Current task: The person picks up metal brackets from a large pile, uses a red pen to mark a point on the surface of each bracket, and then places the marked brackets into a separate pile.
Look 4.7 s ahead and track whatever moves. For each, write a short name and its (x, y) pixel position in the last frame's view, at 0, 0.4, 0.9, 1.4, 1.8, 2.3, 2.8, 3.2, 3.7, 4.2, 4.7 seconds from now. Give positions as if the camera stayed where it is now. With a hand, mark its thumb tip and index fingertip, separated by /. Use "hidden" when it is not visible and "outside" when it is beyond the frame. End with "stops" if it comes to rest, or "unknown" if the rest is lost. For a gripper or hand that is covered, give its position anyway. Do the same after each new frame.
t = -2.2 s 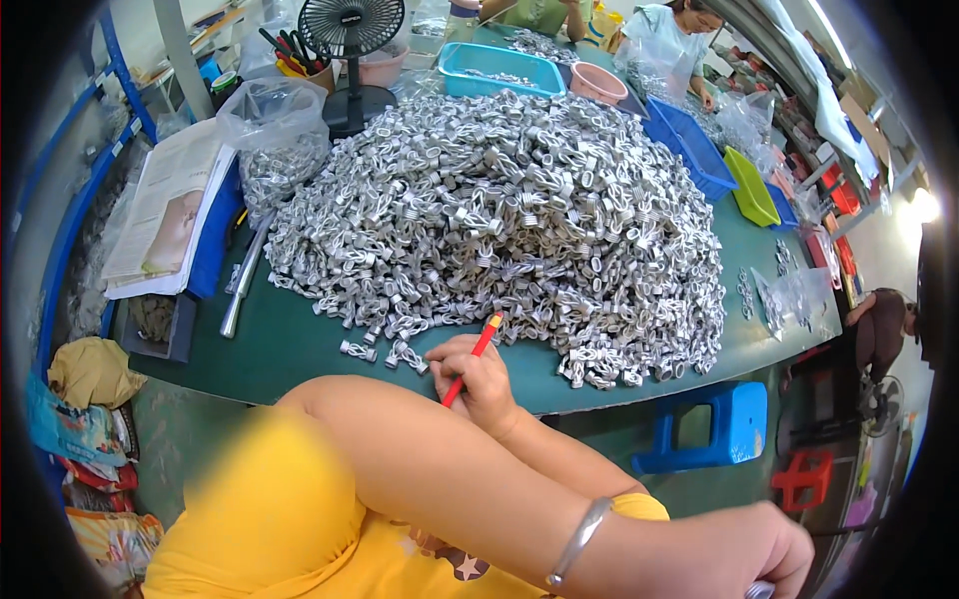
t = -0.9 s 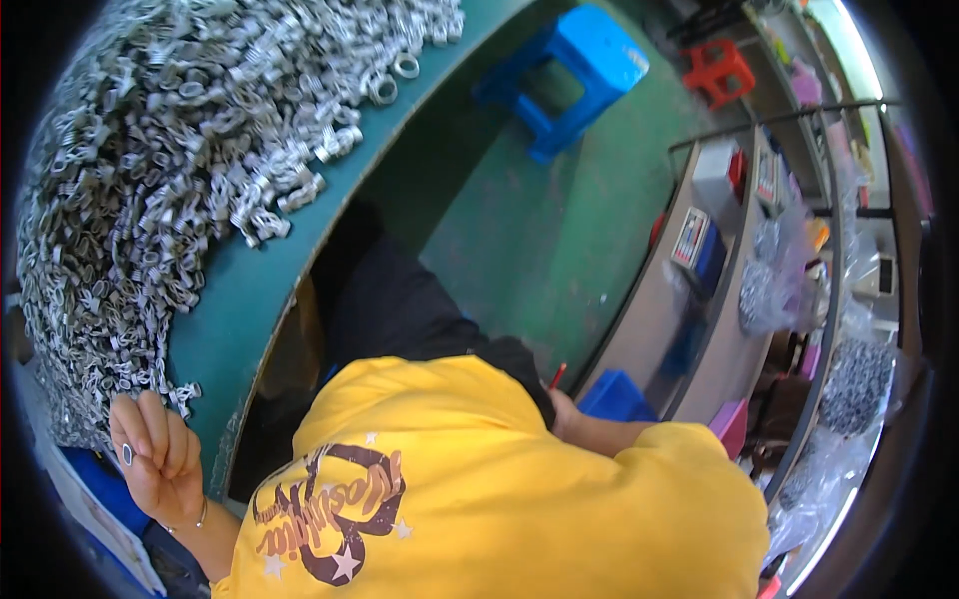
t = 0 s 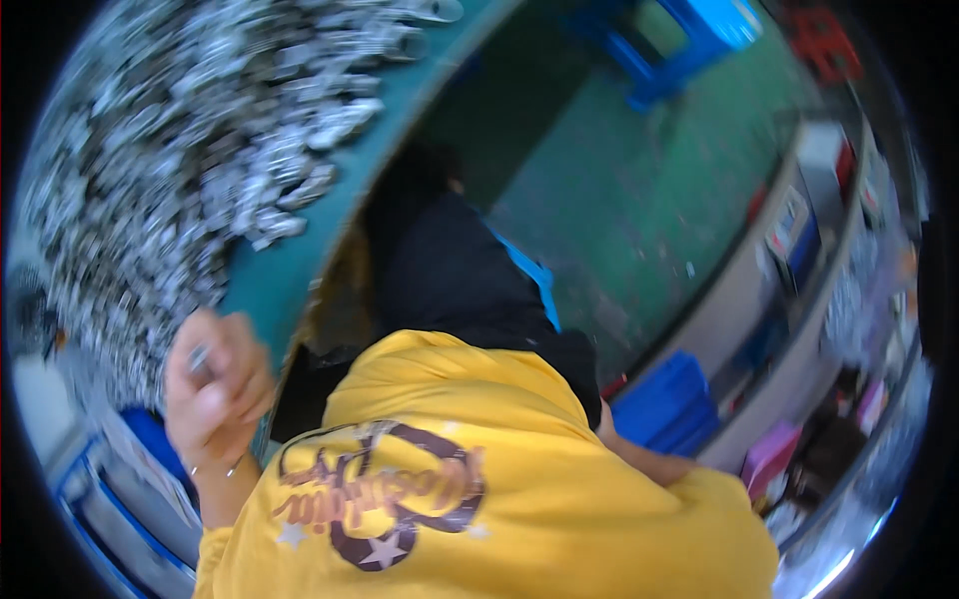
red pen: (611, 333) (600, 221) (297, 406) (295, 402) (284, 433) (250, 353) (252, 349) (252, 358) (249, 359) (241, 341) (245, 330)
silver metal bracket: (199, 359) (264, 385) (282, 414) (273, 396) (273, 419) hidden hidden hidden hidden hidden hidden
left hand: (215, 397)/(214, 357) (262, 411)/(253, 336) (282, 438)/(268, 402) unknown
right hand: (589, 383)/(563, 380) (551, 216)/(548, 218) (283, 408)/(275, 396) (285, 400)/(269, 382) (276, 423)/(261, 417) (253, 353)/(236, 359) (243, 351)/(232, 348) (241, 359)/(225, 347) (239, 360)/(224, 350) (221, 349)/(220, 336) (230, 344)/(239, 339)

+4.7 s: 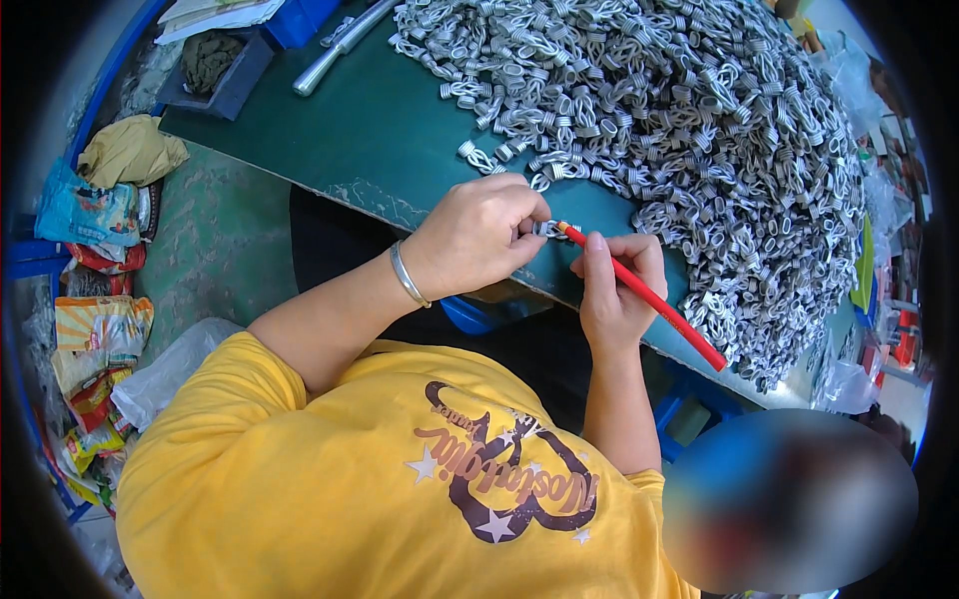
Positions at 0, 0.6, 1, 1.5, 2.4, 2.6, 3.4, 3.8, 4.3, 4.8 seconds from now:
red pen: (643, 292) (636, 299) (594, 286) (557, 280) (550, 283) (561, 290) (552, 289) (558, 295) (563, 298) (615, 329)
silver metal bracket: (554, 229) (556, 232) (550, 230) (524, 220) (520, 221) (529, 229) (525, 230) (524, 235) (520, 235) hidden
left hand: (540, 237)/(540, 218) (537, 237)/(539, 219) (523, 235)/(524, 221) (503, 218)/(507, 206) (510, 220)/(512, 204) (517, 231)/(523, 219) (515, 230)/(519, 221) (513, 234)/(518, 224) (507, 235)/(506, 224) (483, 214)/(498, 198)
right hand: (593, 235)/(603, 253) (579, 246)/(592, 258) (578, 231)/(588, 216) (553, 235)/(569, 226) (532, 247)/(551, 236) (541, 252)/(557, 232) (540, 252)/(551, 232) (544, 253)/(557, 235) (547, 255)/(559, 240) (601, 284)/(623, 256)

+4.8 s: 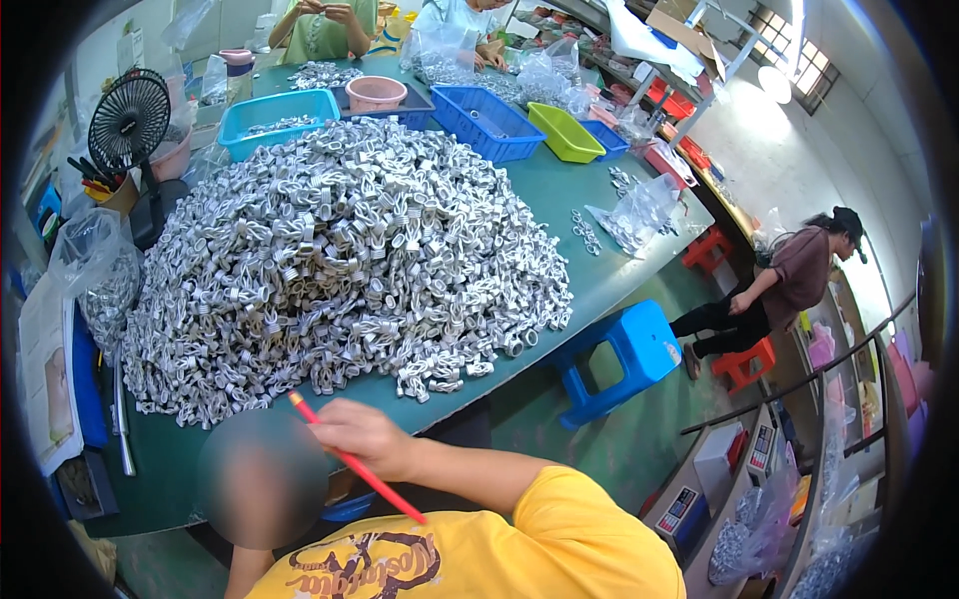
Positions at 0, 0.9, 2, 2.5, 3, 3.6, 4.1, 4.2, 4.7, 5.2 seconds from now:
red pen: (355, 463) (347, 441) hidden (336, 449) (324, 450) (339, 457) (336, 451) (340, 452) (333, 461) (343, 455)
silver metal bracket: (221, 446) (221, 446) (221, 446) (221, 446) (221, 446) (221, 446) (221, 446) (221, 446) (280, 454) (286, 450)
left hand: (267, 459)/(264, 442) (254, 463)/(247, 450) (270, 456)/(262, 446) (287, 463)/(263, 447) (286, 463)/(267, 450) (264, 460)/(251, 455) (85, 284)/(80, 276) (142, 343)/(139, 335) (271, 462)/(262, 460) (283, 463)/(271, 447)
right hand: (323, 449)/(306, 430) (310, 439)/(312, 429) (288, 451)/(294, 440) (310, 430)/(301, 422) (303, 444)/(305, 437) (309, 444)/(321, 436) (309, 435)/(320, 432) (309, 433)/(320, 429) (301, 448)/(309, 440) (307, 443)/(318, 430)

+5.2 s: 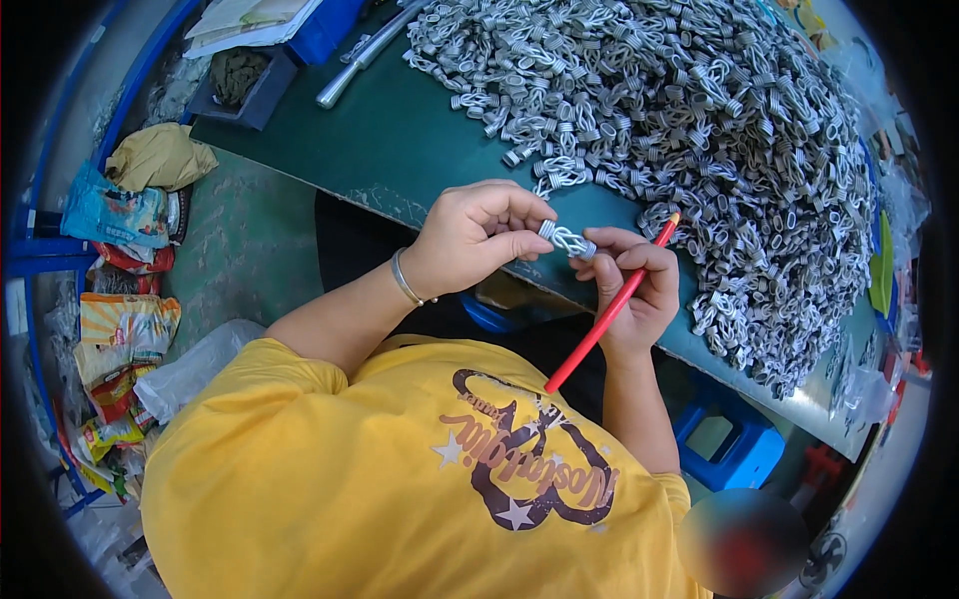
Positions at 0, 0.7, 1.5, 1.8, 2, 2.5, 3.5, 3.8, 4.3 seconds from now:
red pen: (614, 305) (609, 292) (637, 327) (628, 317) (622, 314) (615, 290) (629, 323) stops
silver metal bracket: (566, 240) (572, 246) (507, 347) hidden hidden hidden hidden hidden hidden
silver metal bracket: hidden hidden hidden hidden hidden (582, 210) (600, 257) (529, 345) hidden
silver metal bracket: hidden hidden hidden hidden hidden hidden (594, 217) (594, 217) (598, 255)
left hand: (539, 245)/(548, 220) (544, 256)/(553, 231) (499, 340)/(503, 324) (520, 328)/(526, 306) (543, 191)/(546, 161) (564, 214)/(570, 201) (567, 261)/(577, 232) (514, 333)/(523, 318) (533, 312)/(550, 261)
right hand: (593, 257)/(619, 260) (581, 264)/(615, 264) (625, 278)/(648, 272) (618, 260)/(638, 265) (612, 256)/(631, 264) (605, 243)/(625, 255) (599, 277)/(656, 283) (621, 278)/(644, 292) (624, 266)/(646, 276)

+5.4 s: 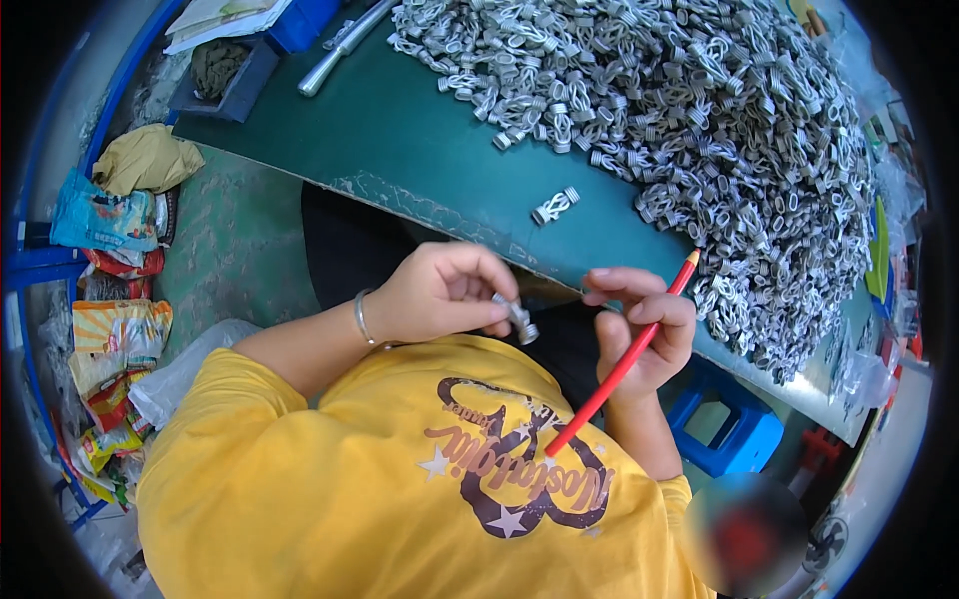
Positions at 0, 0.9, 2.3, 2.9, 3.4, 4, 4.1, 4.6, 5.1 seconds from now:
red pen: (626, 359) (621, 324) (621, 309) (600, 291) (575, 265) (573, 261) (572, 261) (772, 393) (873, 409)
silver metal bracket: (554, 205) (576, 260) hidden hidden hidden hidden hidden hidden hidden
left hand: (500, 312)/(510, 295) (540, 277)/(538, 252) (565, 72)/outside (538, 119)/(549, 76) (550, 192)/(566, 189) (519, 178)/(523, 178) (523, 182)/(527, 181) (535, 194)/(568, 179) (518, 199)/(558, 179)
right hand: (587, 306)/(635, 305) (593, 266)/(622, 273) (610, 262)/(635, 282) (587, 261)/(607, 271) (577, 250)/(588, 247) (572, 255)/(585, 244) (573, 255)/(585, 245) (806, 334)/(835, 306) (874, 378)/(868, 374)

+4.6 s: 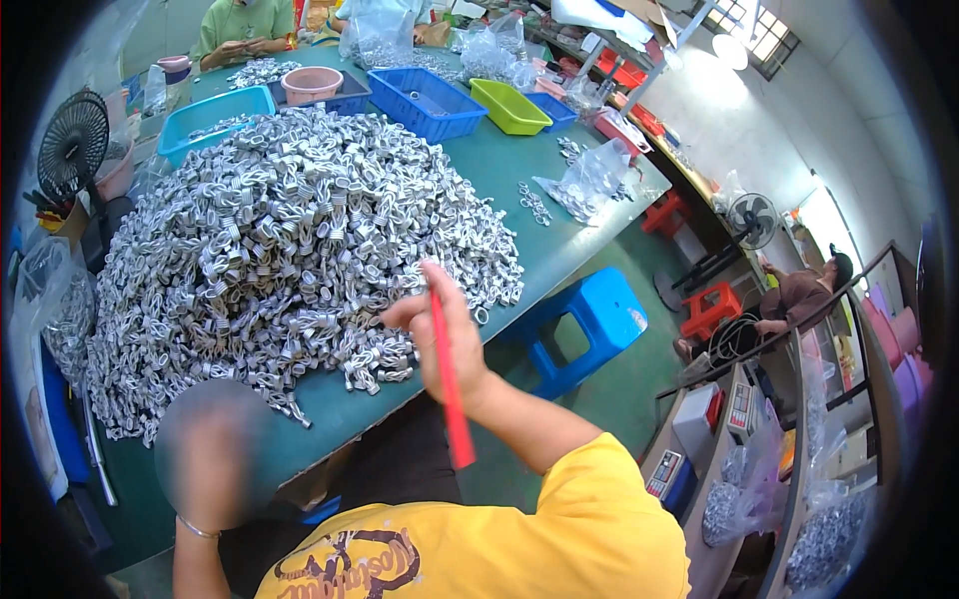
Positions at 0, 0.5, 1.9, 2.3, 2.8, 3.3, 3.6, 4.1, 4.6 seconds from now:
red pen: (448, 374) (593, 204) (605, 95) (607, 95) (636, 126) (620, 111) (613, 106) (608, 89) (588, 94)
left hand: (234, 449)/(233, 424) (234, 460)/(231, 430) (216, 473)/(214, 459) (206, 471)/(197, 454) outside outside outside outside outside
right hand: (414, 319)/(419, 264) (559, 198)/(557, 202) (592, 113)/(596, 117) (588, 115)/(600, 124) (617, 139)/(624, 152) (606, 127)/(611, 142) (600, 114)/(603, 125) (594, 98)/(598, 108) (576, 86)/(579, 94)

